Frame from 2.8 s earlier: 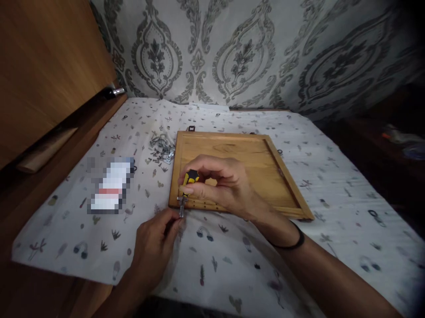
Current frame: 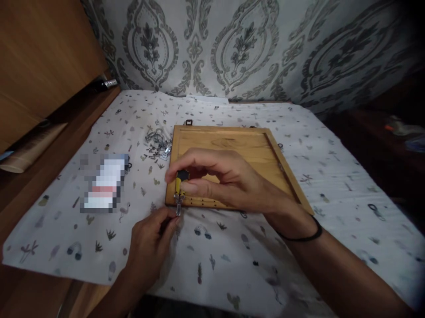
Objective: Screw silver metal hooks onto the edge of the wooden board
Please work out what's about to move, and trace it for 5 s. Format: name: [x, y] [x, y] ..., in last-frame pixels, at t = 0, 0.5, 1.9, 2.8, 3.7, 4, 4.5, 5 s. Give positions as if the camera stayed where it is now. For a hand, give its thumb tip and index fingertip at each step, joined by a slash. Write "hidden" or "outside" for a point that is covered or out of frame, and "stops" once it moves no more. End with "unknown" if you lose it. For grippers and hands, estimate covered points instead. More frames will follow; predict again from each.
left hand: [177, 217]/[179, 222] [178, 218]/[179, 224] [178, 215]/[175, 228] [178, 216]/[176, 228] [176, 217]/[178, 227] [173, 215]/[177, 218] [194, 185]/[186, 178] [171, 208]/[167, 217]
right hand: [176, 189]/[168, 183] [172, 188]/[177, 183] [178, 183]/[170, 184] [177, 193]/[171, 189] [159, 191]/[167, 190] [166, 200]/[166, 189] [172, 198]/[166, 177] [179, 196]/[168, 187]

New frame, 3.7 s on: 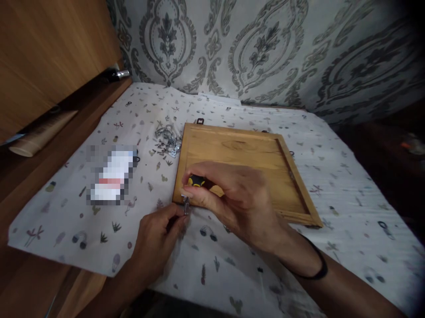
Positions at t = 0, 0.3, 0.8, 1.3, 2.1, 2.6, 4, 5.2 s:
yellow and black screwdriver: [195, 183] [199, 187] [198, 181] [202, 187] [197, 187] [213, 188] [203, 191] [194, 190]
left hand: [184, 216]/[184, 226] [183, 213]/[185, 217] [215, 186]/[203, 178] [182, 207]/[177, 215] [190, 184]/[177, 178] [230, 191]/[206, 185] [205, 169]/[197, 178] [182, 218]/[186, 219]
right hand: [179, 189]/[184, 188] [186, 199]/[184, 187] [189, 197]/[184, 175] [202, 197]/[188, 186] [220, 175]/[200, 159] [187, 232]/[177, 216] [191, 233]/[182, 217] [190, 187]/[198, 188]

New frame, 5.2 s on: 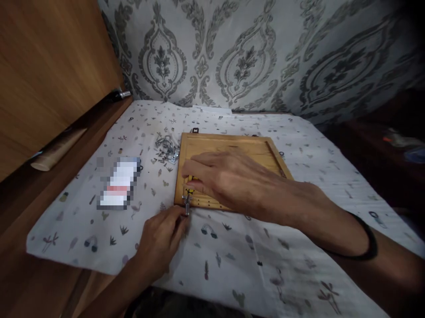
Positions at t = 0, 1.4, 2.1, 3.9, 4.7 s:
yellow and black screwdriver: [191, 187] [190, 186] [189, 187] [180, 182] [181, 180]
left hand: [184, 217]/[188, 218] [184, 214]/[189, 220] [184, 214]/[189, 222] [185, 214]/[188, 224] [186, 215]/[186, 227]
right hand: [187, 185]/[195, 186] [187, 191]/[194, 195] [188, 189]/[191, 198] [171, 160]/[177, 196] [188, 177]/[180, 177]

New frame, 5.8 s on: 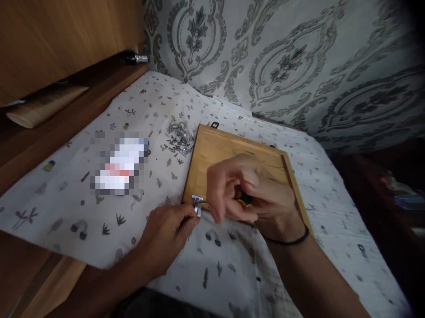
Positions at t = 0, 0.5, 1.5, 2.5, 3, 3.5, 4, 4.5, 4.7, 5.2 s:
yellow and black screwdriver: [236, 197] [233, 193] [230, 187] [242, 200] [244, 197] [245, 198] [221, 201] [216, 200] [210, 200] [207, 200]

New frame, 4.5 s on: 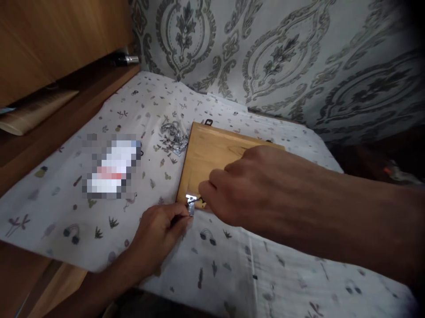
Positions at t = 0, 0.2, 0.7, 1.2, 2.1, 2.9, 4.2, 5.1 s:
yellow and black screwdriver: [202, 200] [195, 200] [194, 200] [199, 197] [214, 189] hidden [216, 200] [261, 200]
left hand: [187, 217]/[185, 229] [185, 217]/[182, 231] [187, 217]/[181, 230] [184, 217]/[176, 233] [188, 215]/[183, 229] [188, 217]/[181, 231] [187, 218]/[183, 231] [188, 203]/[195, 197]
right hand: [210, 198]/[234, 219] [201, 207]/[230, 219] [208, 197]/[218, 205] [197, 208]/[224, 231] [222, 150]/[221, 220] unknown

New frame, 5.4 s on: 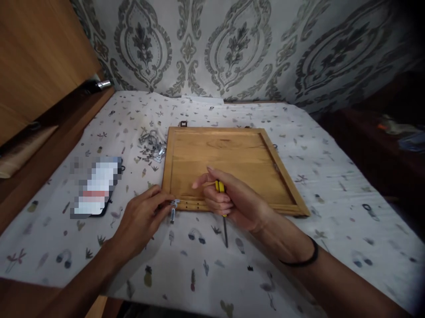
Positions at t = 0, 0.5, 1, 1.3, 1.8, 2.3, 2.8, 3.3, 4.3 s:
yellow and black screwdriver: [222, 201] [227, 196] [232, 196] [235, 199] [253, 223] [251, 229] [274, 240] [223, 223] [218, 227]
silver metal hook: hidden hidden [161, 150] [160, 146] [214, 200] [210, 213] [209, 212] [200, 205] [198, 208]
left hand: [171, 203]/[177, 202] [150, 189]/[154, 188] [158, 156]/[161, 154] [157, 150]/[160, 153] [202, 193]/[203, 196] [200, 213]/[209, 208] [156, 184]/[161, 176] [143, 162]/[150, 161] [148, 161]/[149, 165]
right hand: [203, 166]/[196, 187] [215, 161]/[209, 174] [231, 159]/[225, 170] [238, 159]/[231, 170] [241, 181]/[231, 190] [235, 187]/[223, 191] [250, 190]/[236, 193] [203, 214]/[197, 212] [199, 219]/[201, 228]

